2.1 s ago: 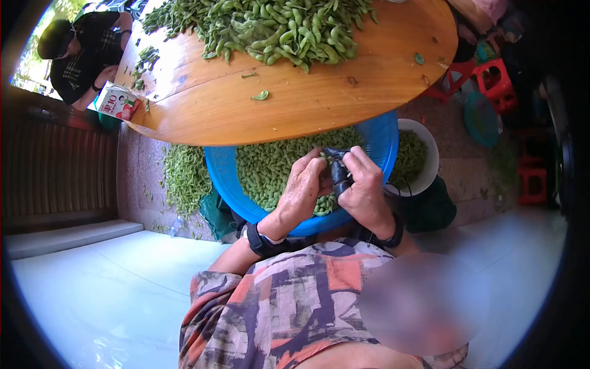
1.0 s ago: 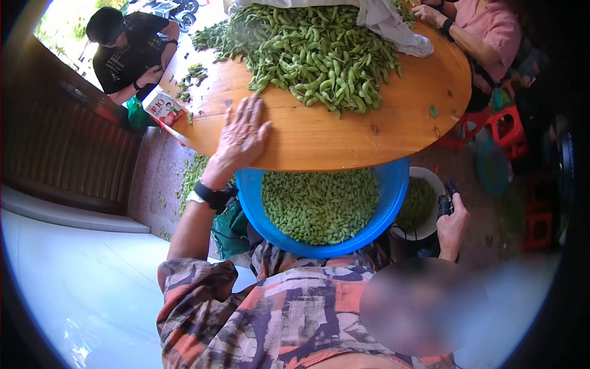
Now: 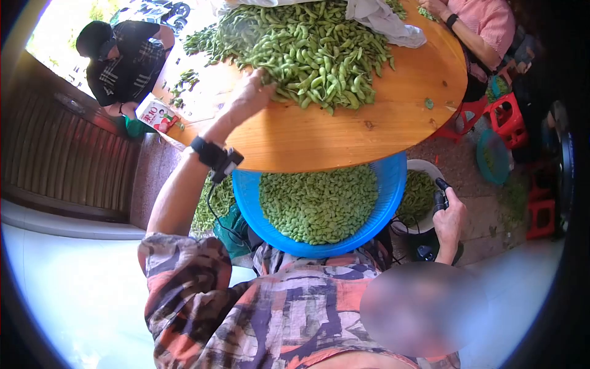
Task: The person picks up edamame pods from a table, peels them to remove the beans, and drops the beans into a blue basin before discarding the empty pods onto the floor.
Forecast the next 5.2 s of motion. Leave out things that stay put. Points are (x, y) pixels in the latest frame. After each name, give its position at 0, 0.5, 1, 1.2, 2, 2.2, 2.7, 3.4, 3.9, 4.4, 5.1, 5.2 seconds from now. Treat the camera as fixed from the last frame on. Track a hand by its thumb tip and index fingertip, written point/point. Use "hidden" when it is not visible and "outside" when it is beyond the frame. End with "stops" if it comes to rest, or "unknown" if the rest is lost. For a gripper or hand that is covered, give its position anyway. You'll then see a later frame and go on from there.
handful of edamame pods: (274, 79) (283, 97) (292, 117) (291, 124) stops
green edamame pod: hidden hidden hidden (267, 98) (344, 178) (348, 187) (344, 195) (349, 199) (350, 202) (345, 202) (340, 202) (340, 201)
left hand: (272, 86)/(265, 76) (240, 64)/(239, 58) (277, 104)/(283, 99) (261, 102)/(265, 88) (337, 175)/(335, 162) (337, 190)/(336, 179) (341, 201)/(343, 197) (346, 199)/(341, 199) (347, 200)/(341, 209) (341, 198)/(343, 206) (332, 203)/(340, 199) (329, 206)/(340, 204)
right hand: (445, 209)/(442, 188) (441, 207)/(438, 189) (439, 208)/(436, 190) (439, 209)/(436, 191) (349, 188)/(348, 168) (354, 196)/(352, 183) (356, 208)/(348, 190) (358, 204)/(350, 201) (364, 197)/(352, 200) (359, 204)/(347, 199) (349, 204)/(345, 204) (359, 199)/(346, 191)

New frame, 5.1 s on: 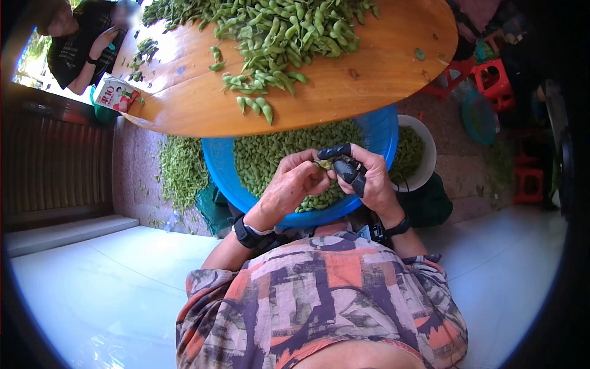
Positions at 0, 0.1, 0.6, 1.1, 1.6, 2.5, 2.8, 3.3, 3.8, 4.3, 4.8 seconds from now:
long green edamame pod: (266, 110) (266, 110) (265, 105) (319, 135) (334, 148) (325, 186) (327, 180) (326, 162) stops
left hand: (316, 166)/(326, 161) (314, 170)/(326, 167) (270, 116)/(263, 114) (316, 155)/(311, 146) (325, 164)/(316, 157) (329, 176)/(323, 172) (328, 169)/(328, 169) (315, 156)/(313, 157) (321, 163)/(326, 161) (325, 165)/(321, 166) (328, 170)/(325, 170)
right hand: (337, 167)/(332, 167) (348, 160)/(332, 152) (443, 158)/(440, 134) (342, 149)/(325, 143) (359, 146)/(337, 153) (346, 192)/(339, 182) (342, 187)/(340, 178) (342, 178)/(333, 166) (347, 168)/(335, 144) (342, 172)/(330, 164) (335, 169)/(331, 161)

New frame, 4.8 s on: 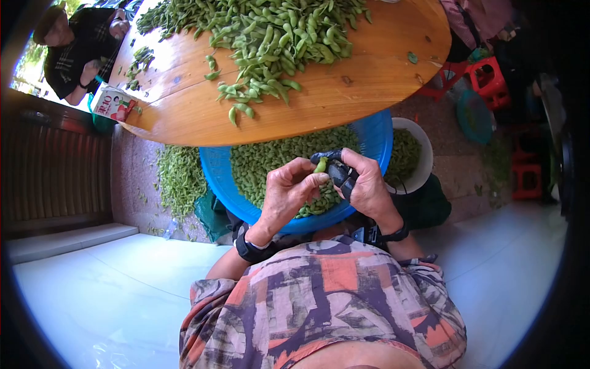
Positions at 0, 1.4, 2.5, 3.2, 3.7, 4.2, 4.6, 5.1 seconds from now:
left hand: (324, 176)/(321, 176) (322, 169)/(330, 177) (332, 211)/(341, 209) (488, 276)/(514, 244) (446, 270)/(461, 256) (395, 254)/(404, 237) (221, 130)/(217, 119) (229, 123)/(225, 118)
right hand: (331, 175)/(326, 167) (333, 168)/(326, 148) (445, 149)/(444, 132) (424, 148)/(423, 137) (420, 145)/(419, 131) (422, 163)/(424, 141) (427, 154)/(425, 127) (366, 150)/(358, 128)

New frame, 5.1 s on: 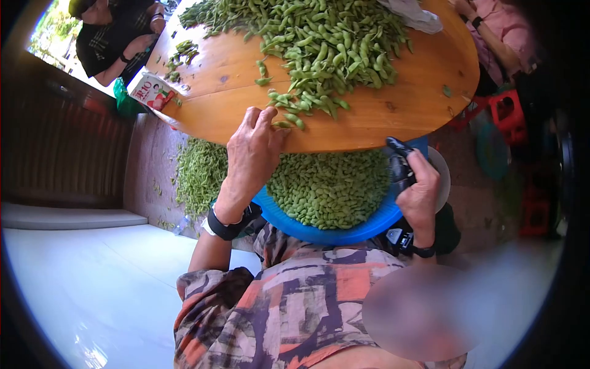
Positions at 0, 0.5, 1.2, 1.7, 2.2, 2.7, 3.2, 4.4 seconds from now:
green edamame pod: (281, 124) (343, 168) (357, 181) hidden hidden hidden hidden hidden
green edamame pod: (294, 120) (294, 120) (294, 120) (294, 120) (294, 120) (295, 120) (370, 158) (361, 172)
left hand: (280, 130)/(277, 124) (338, 163)/(338, 174) (351, 178)/(356, 181) (338, 188)/(334, 188) (358, 194)/(362, 192) (290, 124)/(302, 114) (366, 161)/(369, 161) (364, 177)/(353, 174)
right hand: (403, 172)/(400, 150) (367, 176)/(348, 165) (381, 182)/(368, 187) (380, 186)/(375, 170) (372, 190)/(369, 170) (466, 179)/(468, 161) (398, 179)/(385, 158) (379, 185)/(376, 172)

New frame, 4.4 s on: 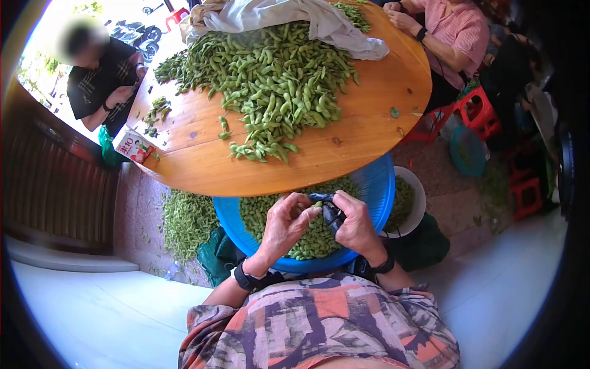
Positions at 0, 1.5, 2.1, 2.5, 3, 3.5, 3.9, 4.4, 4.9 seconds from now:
green edamame pod: hidden (320, 209) (321, 217) (319, 211) (314, 211) (312, 211) (317, 207) (417, 170) hidden
left hand: (318, 209)/(310, 207) (318, 211)/(316, 209) (313, 216)/(318, 217) (319, 217)/(318, 222) (314, 215)/(310, 220) (312, 211)/(309, 217) (313, 212)/(317, 206) (273, 226)/(272, 218) (227, 219)/(222, 210)
right hand: (332, 213)/(327, 203) (335, 214)/(326, 214) (334, 216)/(329, 220) (327, 220)/(320, 212) (327, 220)/(322, 212) (327, 220)/(319, 208) (329, 212)/(322, 202) (425, 189)/(425, 173) (402, 184)/(396, 177)

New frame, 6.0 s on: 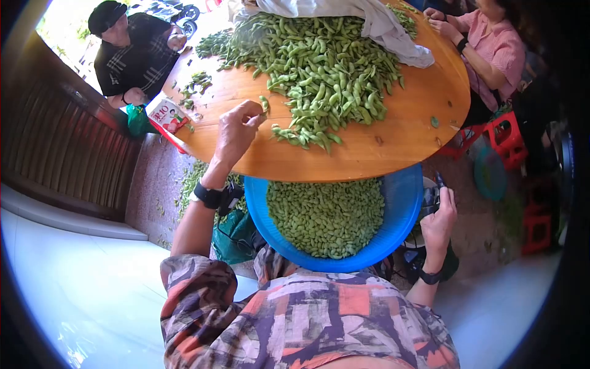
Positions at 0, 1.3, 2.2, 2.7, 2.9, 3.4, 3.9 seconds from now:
green edamame pod: (261, 115) (345, 211) (426, 188) hidden hidden hidden hidden
green edamame pod: (265, 103) (265, 103) (265, 103) (268, 101) (279, 115) (359, 197) (361, 201)
left hand: (262, 118)/(261, 114) (344, 220)/(344, 199) (330, 220)/(345, 209) (267, 104)/(257, 104) (272, 124)/(274, 119) (354, 203)/(355, 201) (358, 205)/(355, 204)
right hand: (434, 195)/(438, 187) (355, 225)/(350, 218) (428, 210)/(429, 197) (455, 213)/(460, 192) (443, 200)/(442, 185) (370, 210)/(366, 195) (373, 211)/(366, 198)

